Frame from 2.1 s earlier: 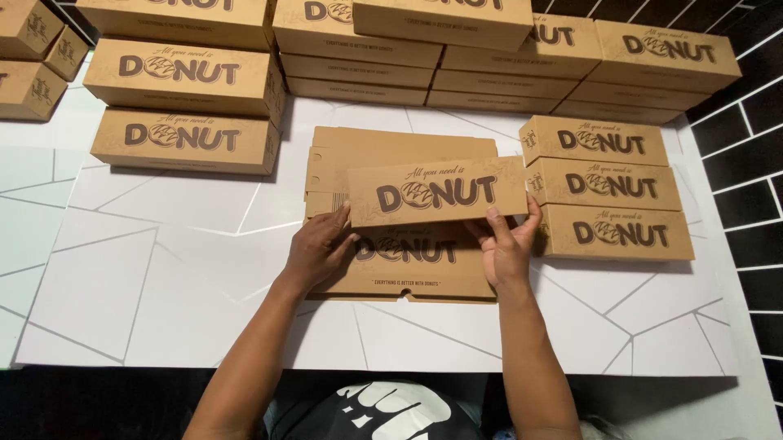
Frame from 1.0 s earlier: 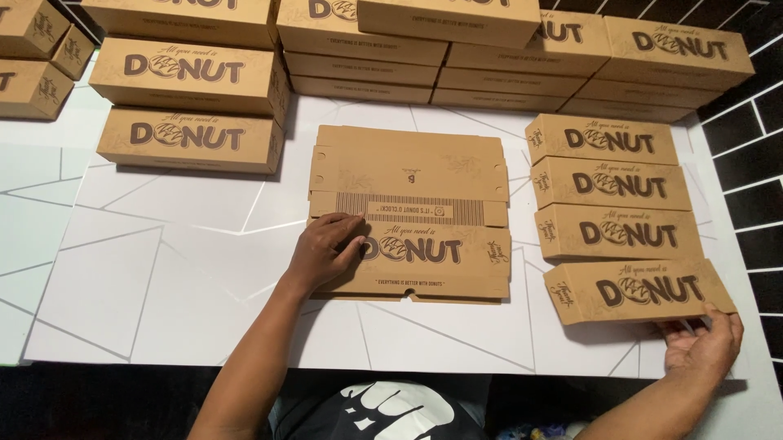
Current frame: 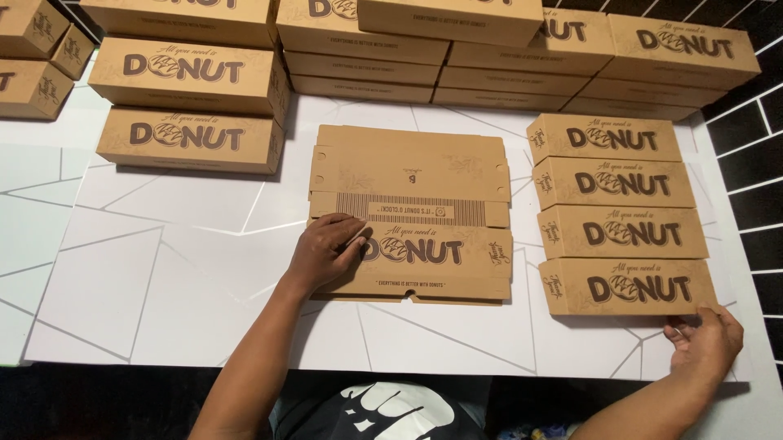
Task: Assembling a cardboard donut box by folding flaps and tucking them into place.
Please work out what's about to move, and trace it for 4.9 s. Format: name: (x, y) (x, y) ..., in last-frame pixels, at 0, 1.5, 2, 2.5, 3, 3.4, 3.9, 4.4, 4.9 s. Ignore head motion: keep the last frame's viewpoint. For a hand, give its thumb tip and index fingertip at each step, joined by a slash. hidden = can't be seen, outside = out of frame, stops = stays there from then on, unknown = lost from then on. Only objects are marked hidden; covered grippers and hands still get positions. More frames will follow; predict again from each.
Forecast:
left hand: (361, 238)/(364, 227) (367, 299)/(371, 246) stops
right hand: (698, 309)/(712, 306) (467, 280)/(472, 264) stops

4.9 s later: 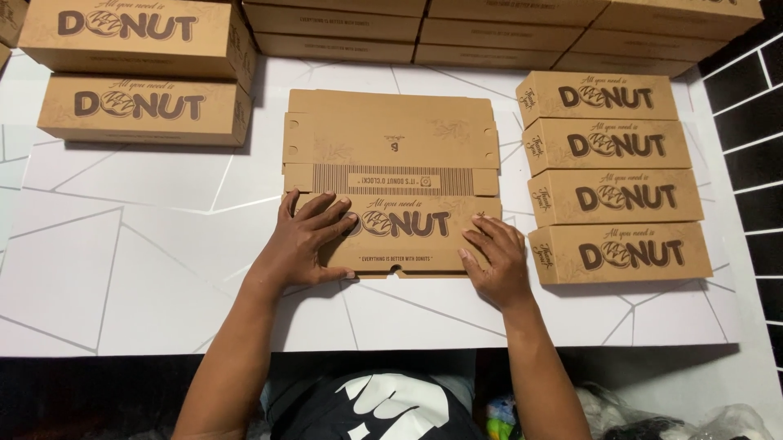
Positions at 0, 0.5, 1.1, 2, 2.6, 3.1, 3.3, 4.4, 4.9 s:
flat cardboard donut box blank: (391, 181) (391, 181) (391, 181) (390, 178) (391, 181) (390, 182) (390, 182) (411, 152) (395, 192)
left hand: (356, 277)/(357, 221) (357, 277)/(358, 222) (321, 277)/(319, 236) (323, 263)/(315, 227) (323, 267)/(314, 229) (324, 276)/(315, 236) (316, 268)/(314, 239) (294, 31)/outside (325, 113)/(296, 73)
right hand: (459, 250)/(464, 236) (452, 259)/(460, 234) (458, 277)/(463, 237) (461, 263)/(461, 238) (464, 260)/(464, 235) (481, 260)/(465, 237) (487, 258)/(465, 238) (550, 56)/(573, 17) (471, 124)/(481, 98)

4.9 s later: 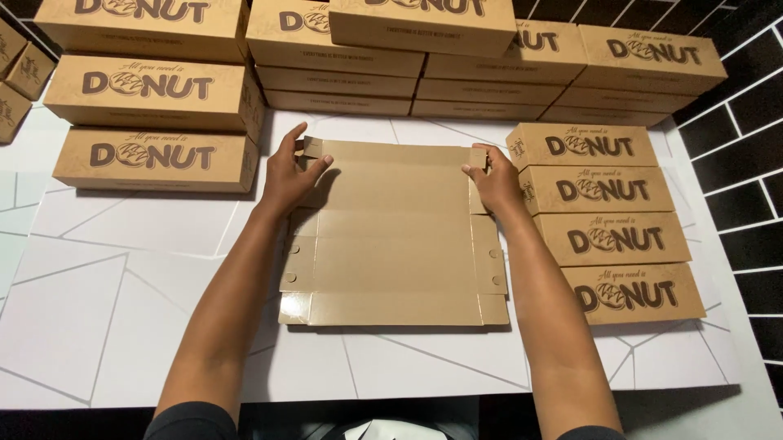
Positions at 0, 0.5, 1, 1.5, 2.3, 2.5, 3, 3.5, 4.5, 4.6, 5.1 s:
left hand: (329, 160)/(302, 124) (325, 188)/(315, 157) (325, 177)/(314, 151) (363, 175)/(353, 140) (378, 179)/(373, 172) (392, 179)/(393, 166) (365, 178)/(365, 160) (365, 175)/(367, 159) (392, 183)/(394, 164) stops
right hand: (465, 169)/(475, 146) (462, 170)/(470, 165) (464, 167)/(472, 166) (467, 167)/(474, 156) (421, 186)/(413, 163) (406, 188)/(402, 163) (431, 184)/(434, 164) (427, 181)/(436, 163) (405, 182)/(406, 161) stops

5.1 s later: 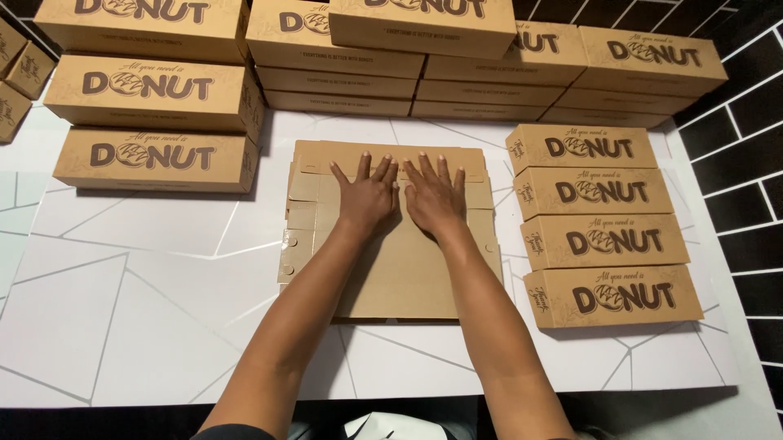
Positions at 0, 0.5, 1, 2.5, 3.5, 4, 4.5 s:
left hand: (392, 184)/(394, 165) (358, 182)/(357, 161) (359, 184)/(360, 164) (384, 183)/(384, 162) (349, 176)/(350, 157) (358, 179)/(360, 160) (344, 171)/(348, 150)
right hand: (408, 185)/(407, 163) (426, 183)/(425, 163) (424, 187)/(427, 167) (406, 186)/(405, 167) (446, 184)/(443, 165) (430, 183)/(426, 165) (442, 177)/(440, 163)

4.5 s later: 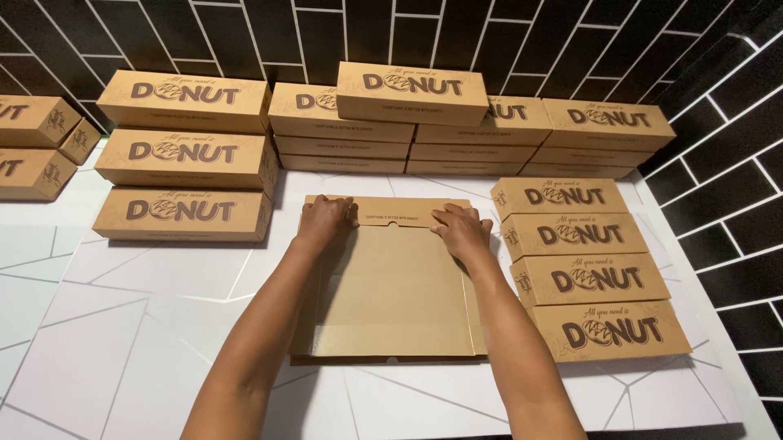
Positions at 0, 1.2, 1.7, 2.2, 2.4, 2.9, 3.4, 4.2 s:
left hand: (347, 222)/(352, 204) (368, 257)/(360, 258) (383, 257)/(385, 238) (362, 253)/(365, 235) (381, 254)/(386, 234) (357, 252)/(363, 239) (363, 249)/(364, 243) (375, 254)/(378, 235)
right hand: (437, 225)/(434, 214) (443, 266)/(441, 260) (403, 254)/(405, 236) (428, 253)/(439, 233) (412, 253)/(417, 234) (435, 255)/(443, 234) (432, 254)/(441, 235) (428, 254)/(430, 236)

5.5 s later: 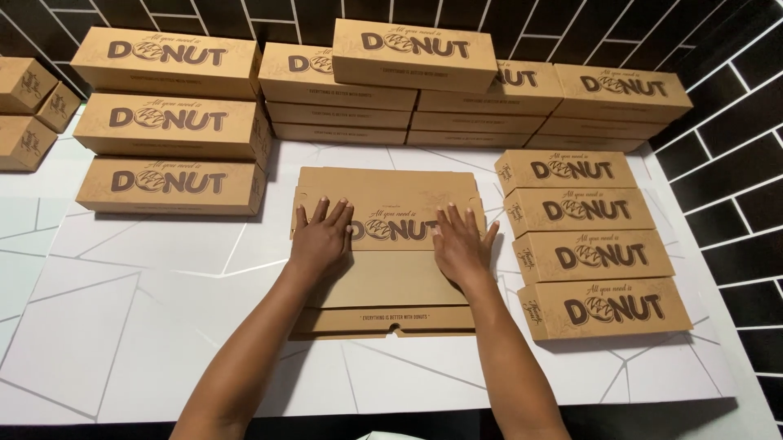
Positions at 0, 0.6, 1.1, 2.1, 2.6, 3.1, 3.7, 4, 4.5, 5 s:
left hand: (347, 227)/(350, 208) (349, 227)/(353, 209) (381, 228)/(386, 209) (350, 227)/(352, 209) (374, 227)/(379, 208) (347, 229)/(348, 209) (380, 243)/(379, 216) (386, 241)/(386, 216) (380, 236)/(385, 212) (361, 235)/(366, 212)
right hand: (437, 233)/(439, 214) (437, 233)/(437, 215) (406, 229)/(405, 212) (433, 231)/(437, 213) (407, 228)/(407, 210) (426, 238)/(430, 217) (407, 244)/(415, 212) (401, 246)/(405, 210) (402, 242)/(404, 213) (407, 240)/(410, 214)

